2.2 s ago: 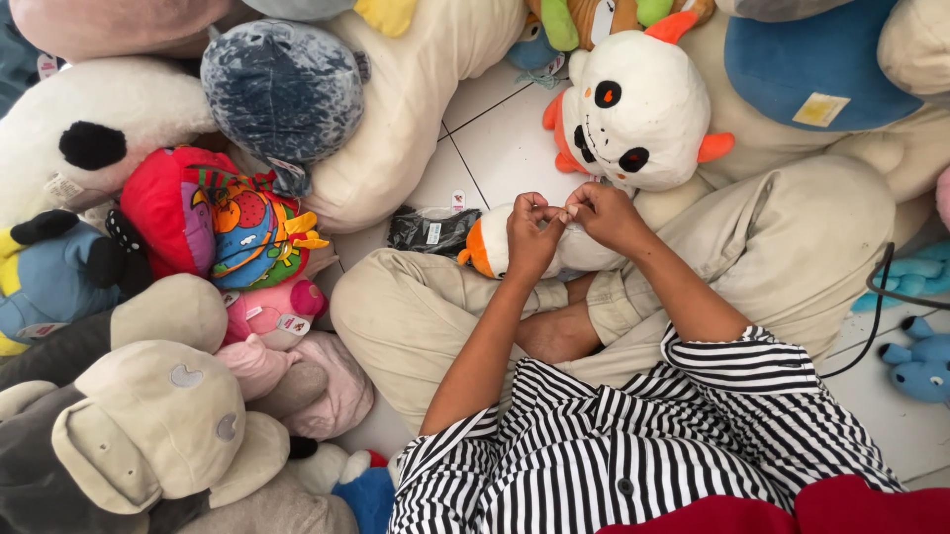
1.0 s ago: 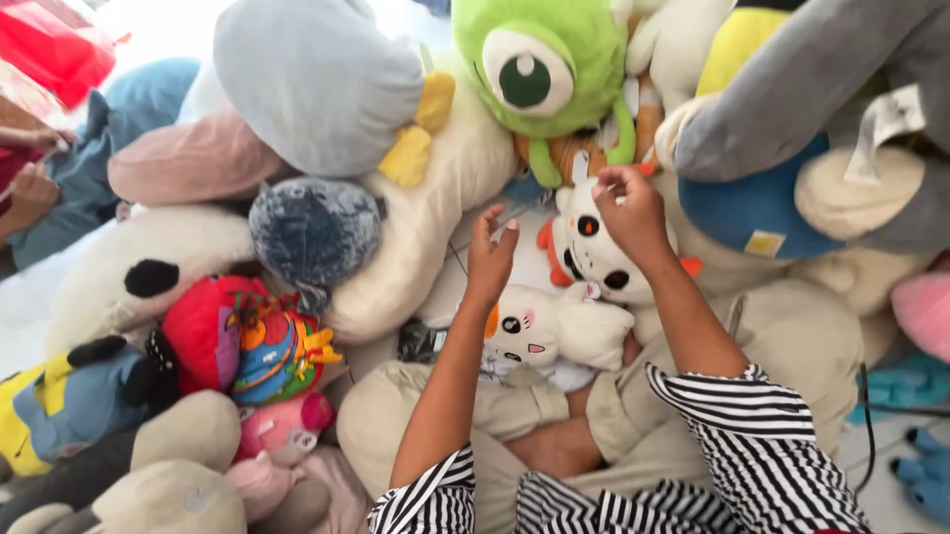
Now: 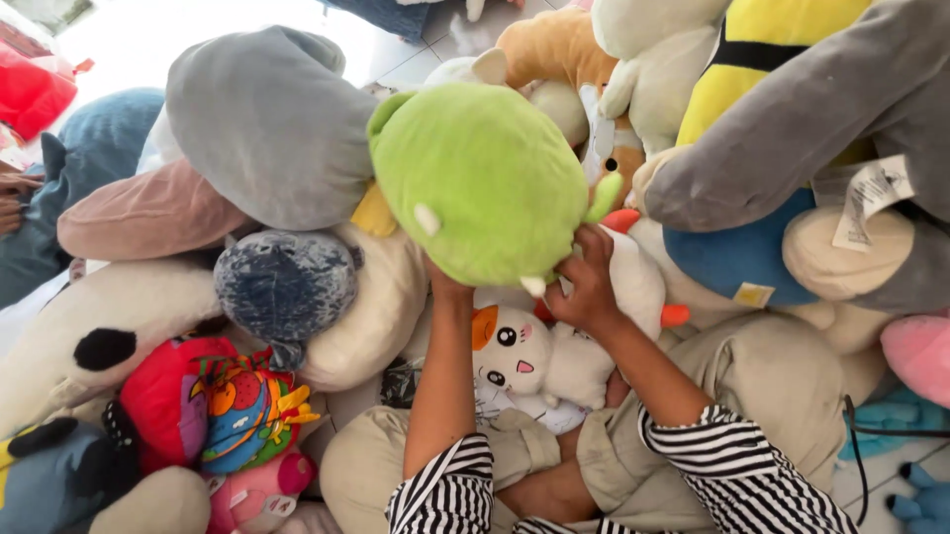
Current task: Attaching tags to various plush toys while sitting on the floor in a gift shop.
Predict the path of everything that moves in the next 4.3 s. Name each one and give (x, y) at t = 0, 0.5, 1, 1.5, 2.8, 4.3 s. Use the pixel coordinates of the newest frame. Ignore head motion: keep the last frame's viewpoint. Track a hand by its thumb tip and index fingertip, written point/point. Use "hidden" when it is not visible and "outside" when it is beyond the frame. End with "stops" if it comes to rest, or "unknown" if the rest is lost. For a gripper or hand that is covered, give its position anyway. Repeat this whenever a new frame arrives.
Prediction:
green one-eyed monster plush: (478, 184) (361, 380) (403, 400) (494, 323) (480, 352) (456, 326)
white hamster plush with orange patch: (537, 357) (527, 326) (544, 187) (511, 59) hidden hidden
left hand: (468, 226)/(460, 192) (429, 321)/(422, 287) (437, 367)/(433, 335) (465, 325)/(448, 296) (459, 362)/(437, 353) (470, 373)/(469, 386)
right hand: (549, 277)/(553, 270) (522, 372)/(516, 294) (537, 215)/(607, 171) (474, 85)/(577, 21) (540, 292)/(547, 280) (509, 368)/(516, 301)

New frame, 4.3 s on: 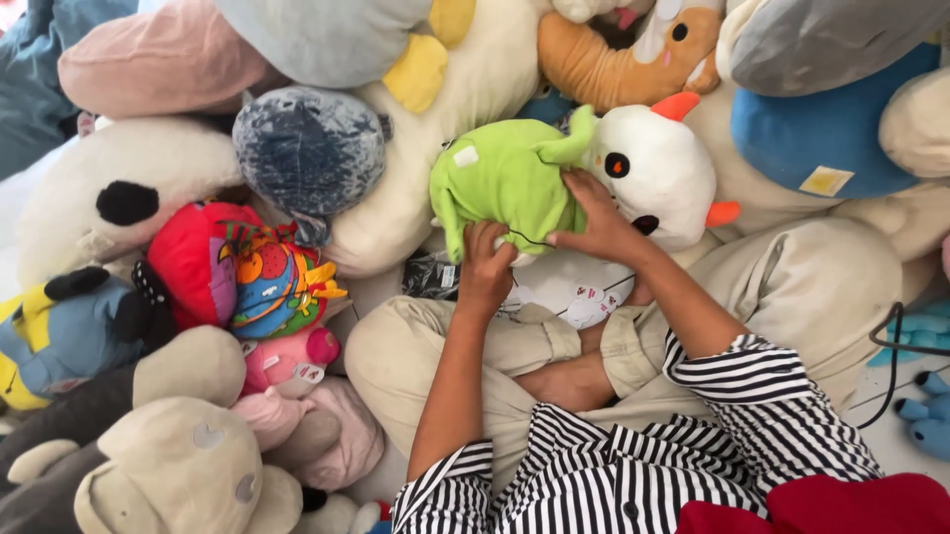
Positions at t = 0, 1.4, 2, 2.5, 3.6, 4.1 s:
green one-eyed monster plush: (508, 184) outside outside hidden (584, 56) hidden
white plush with orange horns: (653, 175) (653, 175) (653, 175) (639, 178) (580, 210) (562, 225)
left hand: (510, 243)/(508, 257) outside outside unknown
right hand: (549, 242)/(563, 174) outside outside (660, 144)/(681, 117) (587, 268)/(596, 290) (587, 275)/(601, 287)

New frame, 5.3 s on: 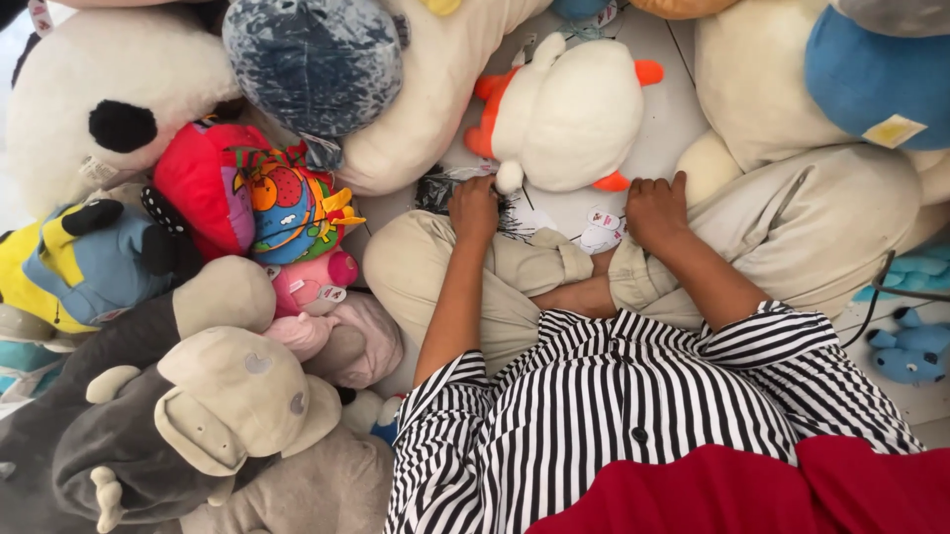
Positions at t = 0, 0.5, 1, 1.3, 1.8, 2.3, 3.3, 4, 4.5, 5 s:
small white paper tag: hidden hidden hidden hidden hidden hidden (601, 230) (586, 206) (579, 196) (585, 195)
thin black tag fastener: hidden hidden (533, 230) (533, 207) (536, 206) (564, 187) (631, 173) (615, 178) (604, 178) (600, 169)
left hand: (495, 197)/(493, 177) (516, 201)/(514, 204) (524, 204)/(521, 202) (536, 207)/(535, 203) (527, 217)/(522, 194) (506, 204)/(510, 193) (595, 226)/(577, 214) (578, 203)/(570, 201) (574, 198)/(569, 199) (583, 191)/(584, 185)
right hand: (631, 209)/(640, 180) (581, 236)/(580, 228) (548, 238)/(542, 219) (534, 223)/(531, 205) (540, 203)/(541, 198) (564, 179)/(564, 180) (629, 174)/(622, 171) (615, 185)/(610, 187) (601, 186)/(598, 187) (603, 175)/(602, 171)

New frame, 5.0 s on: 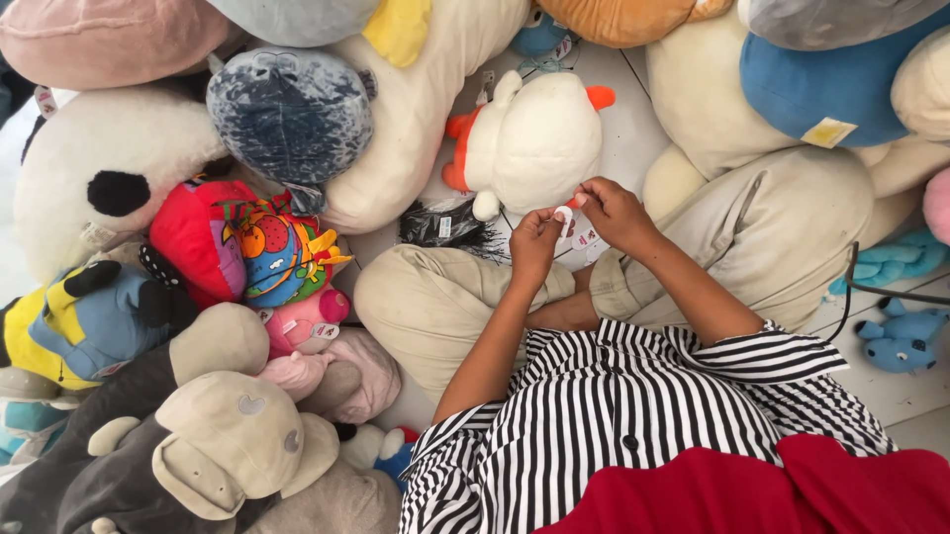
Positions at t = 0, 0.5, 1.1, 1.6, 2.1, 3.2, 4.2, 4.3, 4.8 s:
thin black tag fastener: (576, 194) (566, 208) (568, 207) (567, 208) (565, 210) (569, 196) (599, 212) stops
left hand: (562, 216)/(563, 210) (554, 211)/(556, 208) (556, 211)/(555, 210) (556, 213)/(555, 213) (557, 215)/(554, 216) (554, 208)/(557, 204) (589, 240)/(588, 235) (586, 238)/(586, 234) (578, 251)/(572, 240)
right hand: (578, 200)/(578, 196) (564, 210)/(568, 211) (571, 207)/(575, 207) (570, 211)/(573, 212) (570, 210)/(572, 214) (580, 198)/(572, 195) (597, 211)/(593, 211) stops

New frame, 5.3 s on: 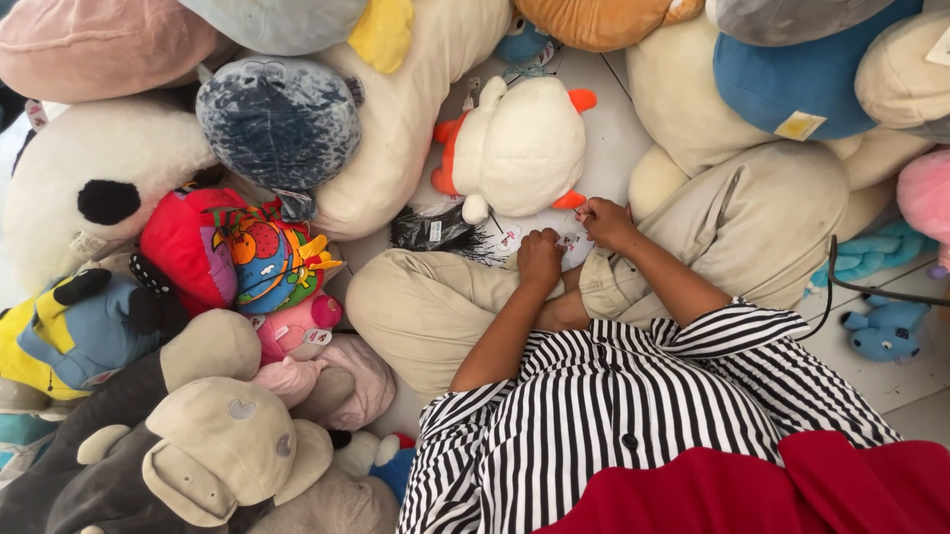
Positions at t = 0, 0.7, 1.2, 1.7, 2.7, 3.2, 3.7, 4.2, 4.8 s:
small white paper tag: (568, 243) (564, 224) (558, 220) (548, 229) (552, 226) (554, 229) stops
thin black tag fastener: (579, 214) (574, 214) (575, 226) (564, 248) (558, 225) (560, 227) hidden hidden hidden
left hand: (562, 248)/(552, 240) (568, 233)/(562, 233) (548, 223)/(550, 221) (544, 228)/(544, 225) (548, 231)/(548, 230) (549, 231)/(549, 230) stops
right hand: (583, 216)/(579, 217) (572, 217)/(570, 215) (569, 227)/(572, 228) (558, 255)/(562, 254) (556, 228)/(560, 228) (560, 230)/(564, 233) (562, 230)/(566, 232) (558, 232)/(561, 234) (563, 223)/(563, 226)

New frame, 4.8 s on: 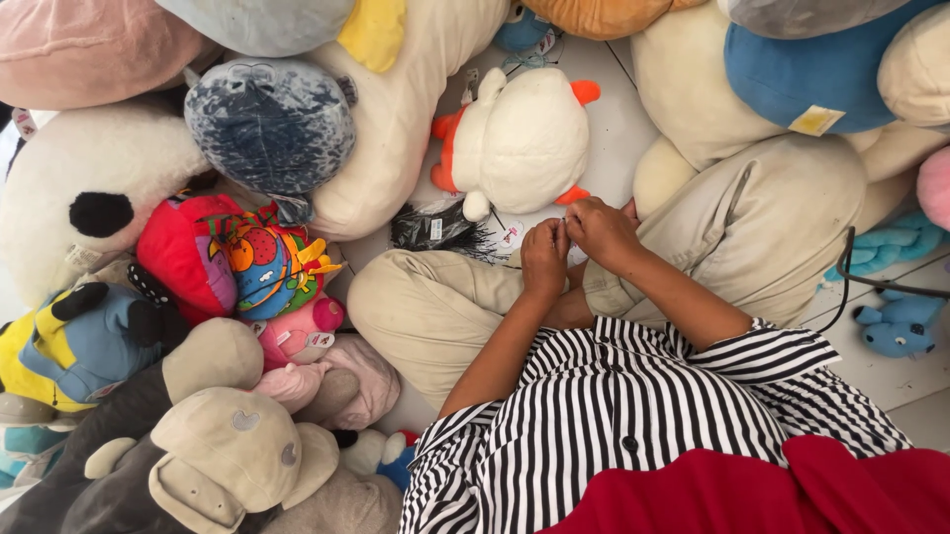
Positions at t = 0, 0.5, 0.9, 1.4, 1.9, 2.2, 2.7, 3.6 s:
left hand: (561, 225)/(559, 227) (565, 221)/(561, 221) (568, 220)/(565, 221) (568, 222)/(566, 222) (569, 219)/(571, 216) (558, 217)/(569, 219) (546, 218)/(552, 220) (492, 158)/(486, 145)
right hand: (569, 220)/(569, 223) (575, 217)/(572, 217) (577, 218)/(580, 218) (573, 216)/(575, 220) (577, 213)/(576, 199) (574, 223)/(574, 220) (569, 227)/(570, 223) (575, 205)/(573, 208)

